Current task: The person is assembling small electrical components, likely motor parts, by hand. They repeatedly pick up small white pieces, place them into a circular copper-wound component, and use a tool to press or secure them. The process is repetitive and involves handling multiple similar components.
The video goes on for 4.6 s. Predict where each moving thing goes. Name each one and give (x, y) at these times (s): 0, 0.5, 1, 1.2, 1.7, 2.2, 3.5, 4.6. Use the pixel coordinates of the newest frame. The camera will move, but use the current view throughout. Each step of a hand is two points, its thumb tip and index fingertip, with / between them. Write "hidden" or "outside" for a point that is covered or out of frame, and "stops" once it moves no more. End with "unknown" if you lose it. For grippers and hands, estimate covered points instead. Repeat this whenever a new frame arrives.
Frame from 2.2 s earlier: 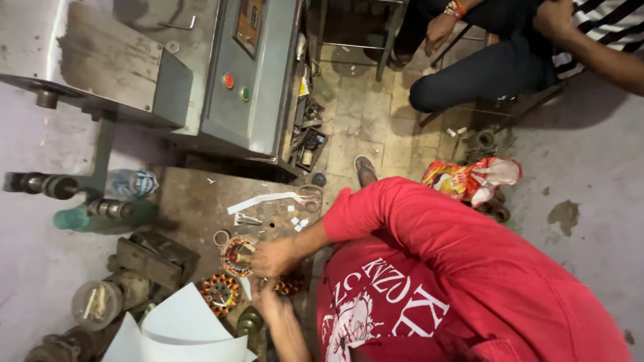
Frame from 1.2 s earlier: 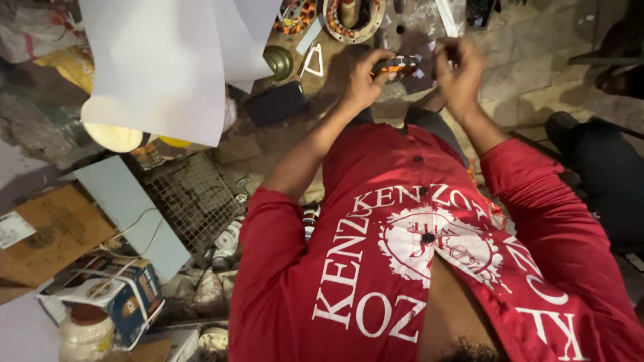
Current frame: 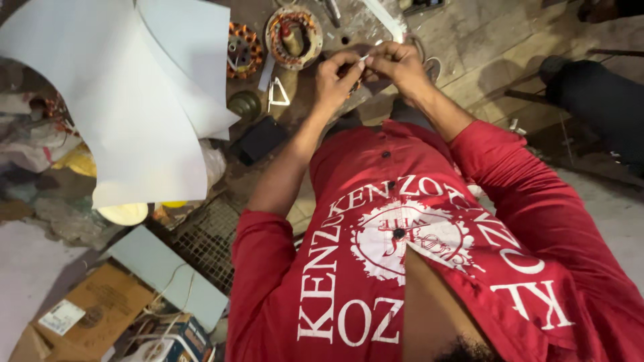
small white insulation paper piece: (364, 59) (359, 63) (360, 63) (353, 67) (356, 65) (359, 64) (378, 74) (370, 77)
left hand: (360, 65)/(360, 62) (359, 63)/(356, 60) (355, 69)/(354, 68) (355, 66)/(354, 64) (354, 64)/(353, 59) (357, 66)/(354, 63) (357, 88)/(355, 67) (359, 91)/(356, 82)
right hand: (372, 60)/(370, 59) (370, 59)/(365, 57) (365, 62)/(361, 58) (363, 66)/(360, 64) (367, 64)/(361, 51) (365, 69)/(358, 58) (378, 74)/(376, 67) (378, 77)/(375, 76)

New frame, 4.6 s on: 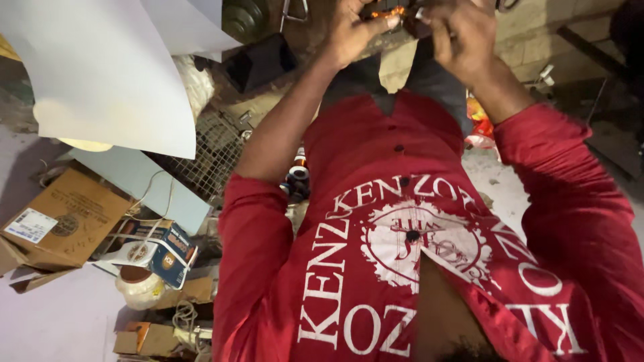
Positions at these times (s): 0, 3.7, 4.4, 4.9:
small copper-wound stator with black core: (386, 10) (441, 26) (437, 34) (424, 25)
small white insulation paper piece: (421, 14) (433, 28) (441, 34) (434, 19)
left hand: (396, 21)/(394, 6) (420, 36)/(421, 13) (431, 43)/(426, 16) (413, 37)/(414, 10)
right hand: (432, 16)/(429, 15) (450, 33)/(452, 18) (446, 38)/(452, 7) (449, 18)/outside

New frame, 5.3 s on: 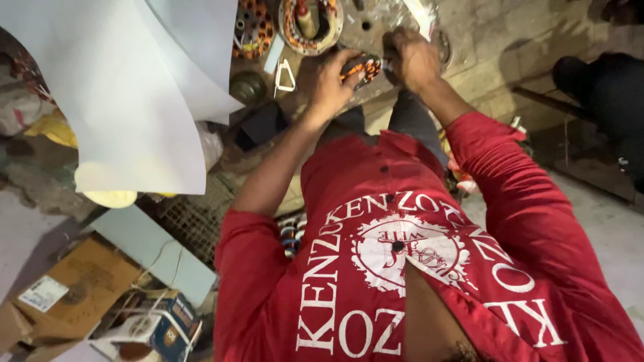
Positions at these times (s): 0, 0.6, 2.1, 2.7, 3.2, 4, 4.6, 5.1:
small copper-wound stator with black core: (361, 69) (350, 84) (350, 84) (350, 84) (350, 84) hidden hidden hidden
large metal scissors: (426, 24) (402, 27) (399, 60) (383, 65) (400, 37) (409, 48) stops
small white insulation paper piece: hidden hidden (362, 46) (362, 40) (360, 53) (375, 63) (370, 67) (366, 72)
left hand: (361, 72)/(356, 47) (344, 37)/(342, 28) (364, 49)/(367, 34) (360, 43)/(366, 33) (361, 51)/(363, 35) (368, 65)/(369, 56) (360, 72)/(359, 62) (360, 73)/(348, 39)
right hand: (390, 55)/(392, 43) (402, 51)/(418, 15) (385, 103)/(400, 54) (375, 109)/(389, 52) (401, 72)/(412, 29) (383, 65)/(379, 56) (377, 73)/(370, 64) (377, 76)/(374, 63)

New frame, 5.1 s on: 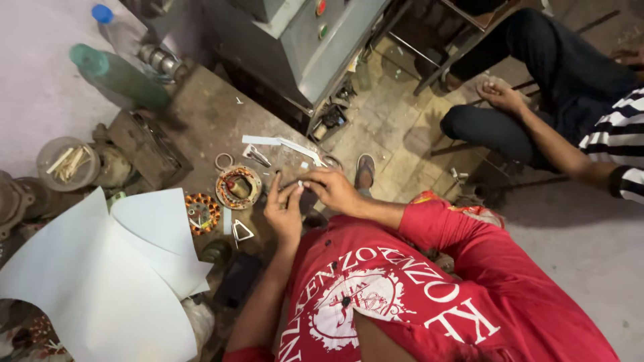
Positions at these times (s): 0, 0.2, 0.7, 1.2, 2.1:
left hand: (299, 186)/(280, 170) (299, 192)/(281, 179) (306, 191)/(282, 180) (313, 191)/(303, 180) (312, 191)/(301, 182)
right hand: (308, 181)/(300, 175) (309, 190)/(300, 182) (330, 174)/(327, 170) (323, 194)/(318, 193) (334, 197)/(320, 195)

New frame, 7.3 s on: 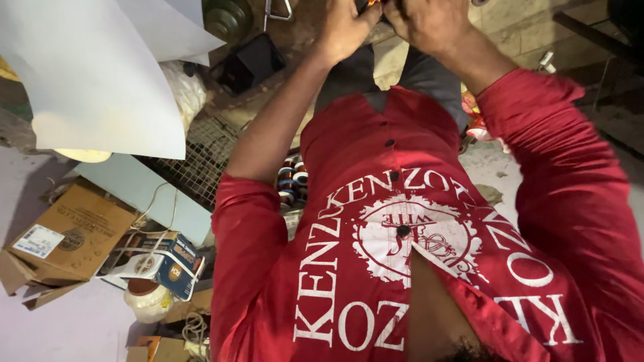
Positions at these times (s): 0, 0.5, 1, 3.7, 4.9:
small copper-wound stator with black core: (373, 4) (364, 5) (377, 16) (354, 38) (354, 38)
large metal scissors: hidden hidden hidden outside (397, 26)
small white insulation paper piece: hidden hidden (383, 16) outside outside
left hand: (378, 7)/(360, 12) (373, 7)/(365, 0) (377, 34)/(380, 7) outside outside

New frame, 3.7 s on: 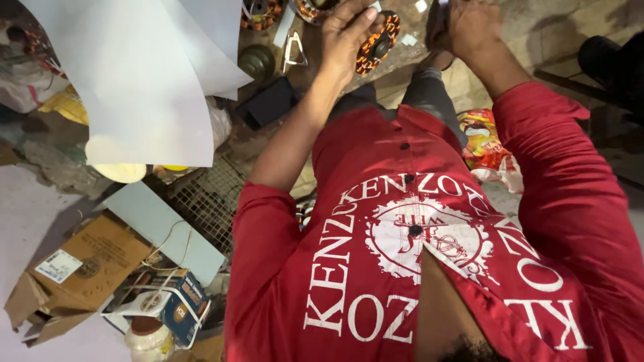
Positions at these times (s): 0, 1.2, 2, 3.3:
large metal scissors: (441, 12) (400, 54) (426, 4) (421, 8)
small white insulation paper piece: (375, 7) (375, 13) (365, 29) (385, 57)
left hand: (371, 12)/(371, 1) (366, 19)/(367, 12) (363, 31)/(363, 20) (378, 63)/(376, 54)
right hand: (434, 34)/(455, 1) (392, 90)/(404, 33) (432, 32)/(434, 3) (396, 62)/(391, 53)

